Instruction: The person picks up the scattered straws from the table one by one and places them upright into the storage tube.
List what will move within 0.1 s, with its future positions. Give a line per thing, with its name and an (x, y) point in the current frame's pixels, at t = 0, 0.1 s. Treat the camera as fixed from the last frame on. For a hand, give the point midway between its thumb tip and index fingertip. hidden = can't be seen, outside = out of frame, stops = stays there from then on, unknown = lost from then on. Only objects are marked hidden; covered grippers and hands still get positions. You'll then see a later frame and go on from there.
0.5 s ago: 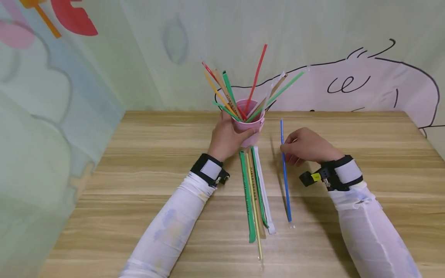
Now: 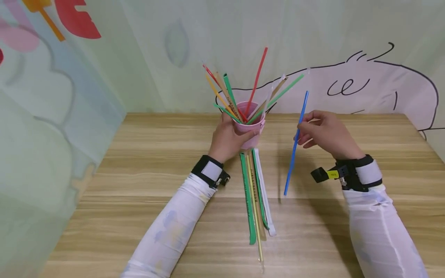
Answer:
blue straw in clear wrapper: (296, 144) (296, 134)

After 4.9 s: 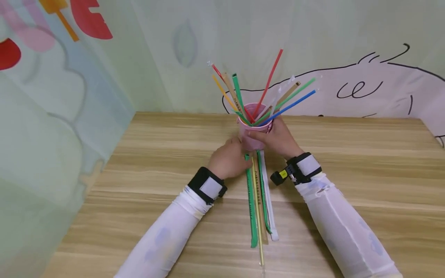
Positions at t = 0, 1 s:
wide green wrapped straw: (252, 201) (231, 195)
left hand: (237, 152) (229, 174)

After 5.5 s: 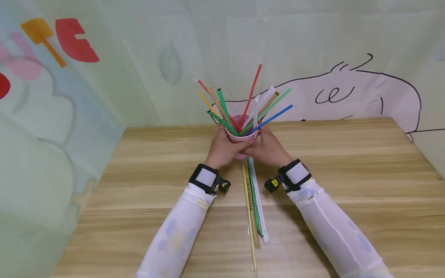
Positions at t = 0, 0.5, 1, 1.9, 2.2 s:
white wrapped straw: (259, 201) (259, 201) (263, 199) (277, 188) hidden
right hand: (233, 135) (250, 179) (251, 185) (258, 169) unknown

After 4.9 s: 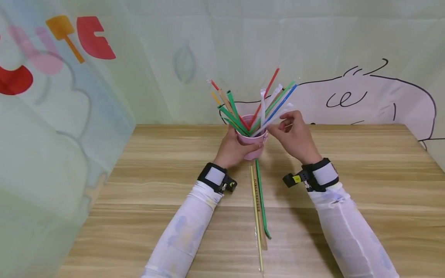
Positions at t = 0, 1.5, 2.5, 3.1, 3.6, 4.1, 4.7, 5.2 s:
yellow straw in clear wrapper: (257, 217) (257, 217) (258, 218) (237, 210) (233, 172) (207, 117) (227, 124) (230, 123)
left hand: (244, 131) (237, 138) (247, 185) (236, 177) (220, 152) (186, 111) (212, 118) (218, 121)
right hand: (265, 123) (244, 133) stops

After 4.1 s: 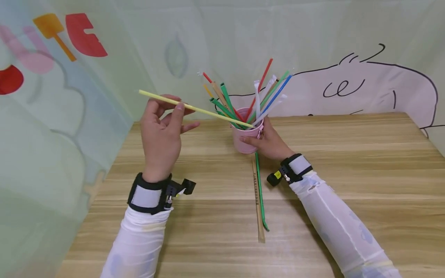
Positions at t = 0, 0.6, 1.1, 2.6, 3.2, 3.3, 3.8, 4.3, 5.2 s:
yellow straw in clear wrapper: (195, 109) (219, 116) stops
thin green wrapped straw: (261, 192) (261, 192) (261, 192) (261, 192) (261, 192) (261, 192) (261, 192) (266, 186) (287, 123)
left hand: (175, 103) (203, 111) (212, 115) (241, 125) stops
right hand: (238, 125) (239, 126) (238, 125) (240, 126) (242, 134) (246, 140) (251, 174) (254, 171) (283, 118)

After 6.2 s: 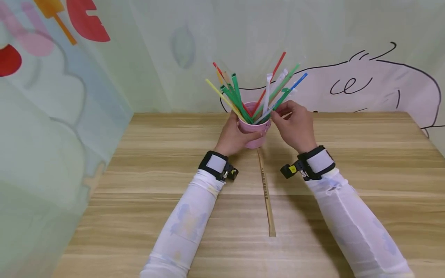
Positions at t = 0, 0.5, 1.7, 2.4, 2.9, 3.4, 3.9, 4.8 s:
brown paper-wrapped straw: (266, 192) (266, 192) (266, 192) (266, 192) (266, 192) (260, 194) (243, 195) (229, 157)
left hand: (245, 119) (246, 120) (243, 122) (238, 138) (249, 164) (252, 174) (240, 176) (220, 138)
right hand: (264, 112) (271, 111) (247, 118) stops

